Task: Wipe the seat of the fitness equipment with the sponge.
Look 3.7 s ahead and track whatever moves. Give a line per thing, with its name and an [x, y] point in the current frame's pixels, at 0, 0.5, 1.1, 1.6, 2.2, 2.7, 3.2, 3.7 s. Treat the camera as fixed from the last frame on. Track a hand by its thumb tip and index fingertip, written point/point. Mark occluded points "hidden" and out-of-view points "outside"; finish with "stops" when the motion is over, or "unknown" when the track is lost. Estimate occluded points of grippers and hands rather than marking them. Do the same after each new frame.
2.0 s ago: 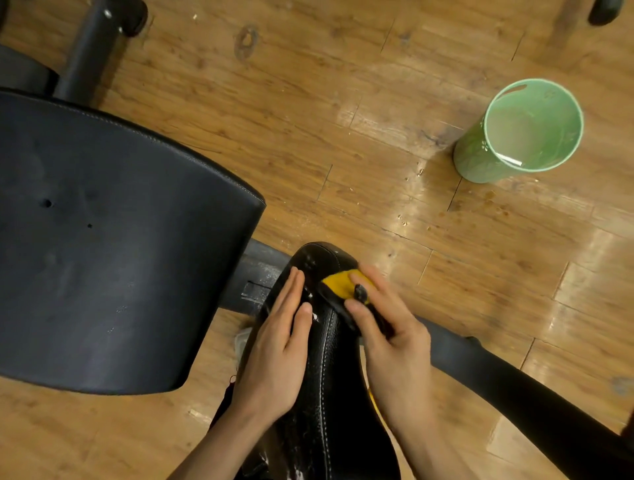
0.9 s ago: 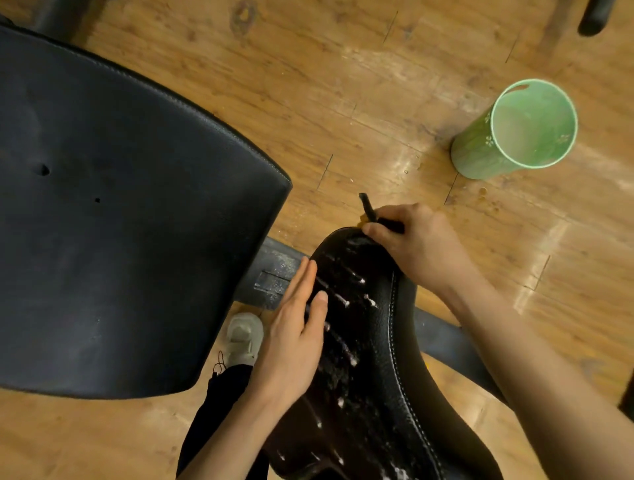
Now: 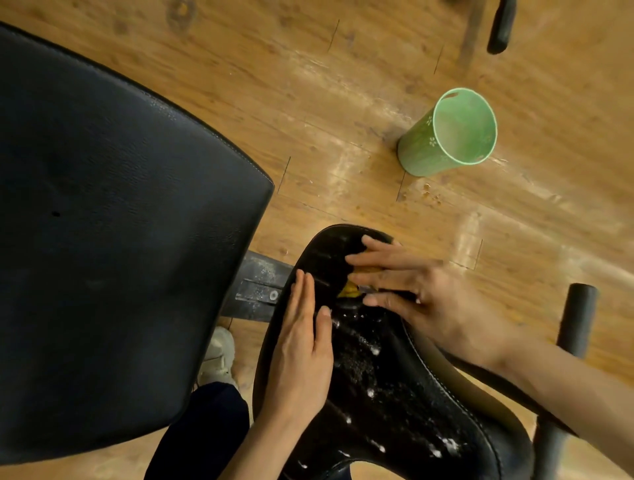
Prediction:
yellow and black sponge: [365, 284] [354, 247] [349, 254] [334, 243] [311, 265] [292, 285] [306, 309] [326, 351]
left hand: [325, 302]/[308, 262] [323, 302]/[304, 263] [310, 316]/[292, 277] [306, 326]/[290, 283] [299, 336]/[280, 297] [295, 343]/[271, 305] [295, 346]/[275, 305] [296, 347]/[278, 306]
right hand: [367, 300]/[345, 272] [351, 257]/[338, 237] [346, 263]/[333, 242] [328, 255]/[320, 246] [307, 271]/[299, 263] [281, 288]/[281, 281] [305, 310]/[287, 293] [326, 352]/[302, 327]

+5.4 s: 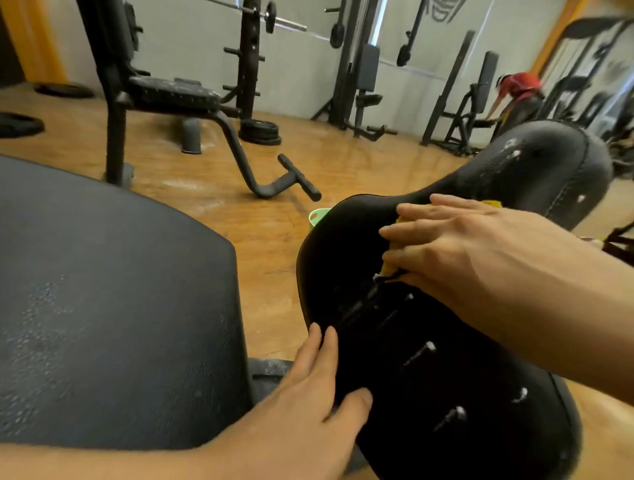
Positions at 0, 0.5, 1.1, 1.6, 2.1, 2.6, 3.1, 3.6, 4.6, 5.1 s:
yellow and black sponge: [421, 247] [415, 281] [363, 262] [353, 314] [363, 318] [400, 274] [405, 289] [418, 268] [450, 176] [440, 257]
left hand: [371, 370]/[339, 300] [310, 274]/[318, 222] [310, 283]/[326, 237] [304, 280]/[328, 239] [316, 274]/[328, 238] [323, 278]/[328, 234] [339, 294]/[359, 237] [344, 290]/[364, 230] [385, 258]/[385, 198] [383, 259]/[385, 200]
right hand: [400, 268]/[381, 273] [370, 298]/[374, 288] [335, 286]/[337, 275] [333, 346]/[331, 328] [347, 356]/[334, 341] [386, 308]/[378, 286] [383, 327]/[373, 297] [417, 299]/[386, 279] [453, 178]/[444, 175] [440, 289]/[401, 262]

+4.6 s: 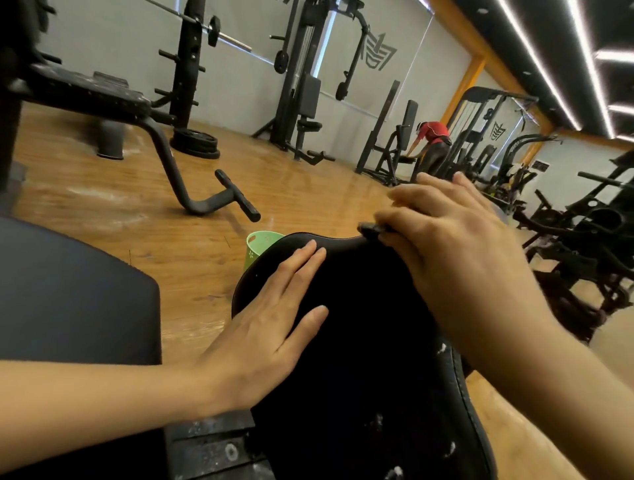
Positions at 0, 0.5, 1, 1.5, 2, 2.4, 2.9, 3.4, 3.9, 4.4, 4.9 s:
yellow and black sponge: [386, 230] [378, 311] [398, 294] [398, 272] [379, 310] [365, 349] [351, 369] [325, 429] [363, 459] [390, 373] [417, 457]
left hand: [327, 308]/[327, 243] [324, 309]/[327, 245] [324, 311]/[324, 245] [324, 328]/[322, 255] [319, 331]/[334, 268] [318, 330]/[332, 269] [318, 331]/[332, 270] [317, 331]/[331, 270] [315, 329]/[331, 270] [313, 326]/[328, 265] [350, 392]/[374, 315]
right hand: [389, 234]/[381, 227] [379, 345]/[343, 315] [410, 319]/[374, 285] [400, 299]/[373, 270] [364, 346]/[340, 321] [353, 381]/[335, 360] [339, 406]/[325, 381] outside/[305, 466] outside/[342, 453] [393, 413]/[368, 375] outside/[385, 450]

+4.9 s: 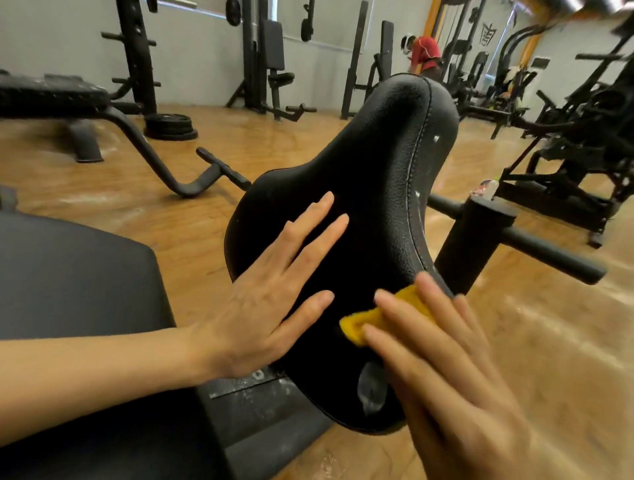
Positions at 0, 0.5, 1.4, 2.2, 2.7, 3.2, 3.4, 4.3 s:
yellow and black sponge: [388, 319] [330, 309] [253, 310] [371, 409] [449, 367] [443, 279] [425, 252] [432, 217]
left hand: [330, 288]/[339, 219] [256, 219]/[244, 174] [214, 204]/[220, 188] [338, 286]/[343, 219] [347, 283]/[342, 216] [354, 284]/[347, 216] [365, 267]/[358, 197] [380, 234]/[368, 166]
right hand: [383, 359]/[361, 321] [340, 308]/[321, 301] [254, 298]/[243, 295] [343, 415]/[348, 386] [446, 379]/[474, 335] [449, 293]/[457, 252] [444, 267]/[438, 236] [437, 238]/[432, 215]

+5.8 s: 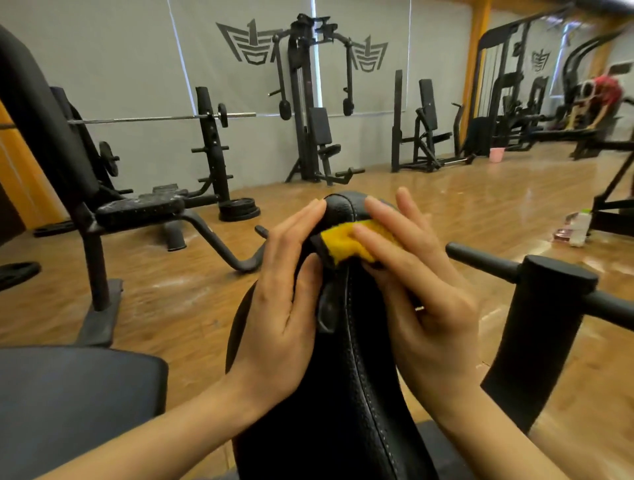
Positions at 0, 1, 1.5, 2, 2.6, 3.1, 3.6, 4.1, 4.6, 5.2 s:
yellow and black sponge: [352, 243] [373, 177] [336, 190] [350, 173] [300, 219] [315, 206] [325, 196] [408, 193] [620, 170] [546, 140]
left hand: [318, 252]/[324, 206] [319, 223]/[320, 189] [321, 223]/[305, 205] [304, 219]/[272, 240] [310, 264]/[276, 266] [312, 284]/[306, 307] [296, 258]/[273, 265] [312, 184]/[288, 196] [405, 120]/[375, 135] [393, 179]/[367, 199]
right hand: [371, 259]/[358, 223] [369, 186]/[375, 169] [330, 189]/[328, 196] [335, 181]/[330, 186] [304, 214]/[296, 227] [324, 197]/[307, 217] [321, 183]/[312, 212] [421, 198]/[388, 200] [618, 170]/[584, 177] [542, 137]/[526, 146]

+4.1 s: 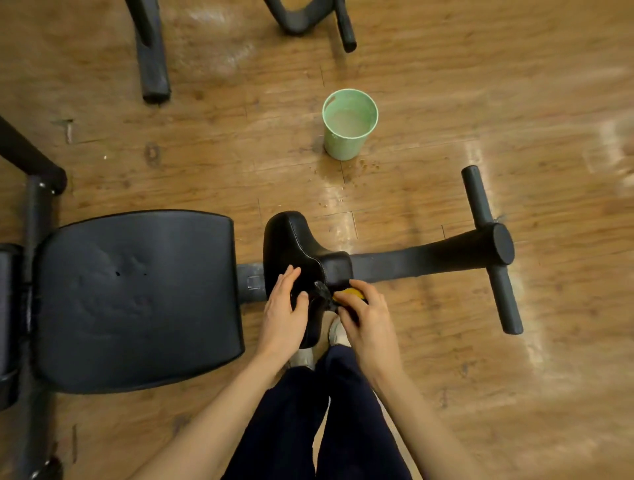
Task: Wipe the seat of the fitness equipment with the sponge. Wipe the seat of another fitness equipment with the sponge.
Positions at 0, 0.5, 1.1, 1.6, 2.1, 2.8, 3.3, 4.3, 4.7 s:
yellow and black sponge: [345, 297] [452, 316] [526, 229] [520, 153] [500, 83] outside outside outside outside
left hand: [303, 289]/[298, 262] [362, 275]/[360, 245] [362, 257]/[351, 243] [346, 232]/[336, 223] [377, 41]/[372, 45] outside/[354, 1] outside outside outside
right hand: [340, 311]/[335, 295] [446, 318]/[446, 304] [523, 229]/[517, 218] [515, 150]/[510, 143] [500, 79]/[493, 80] outside outside outside outside

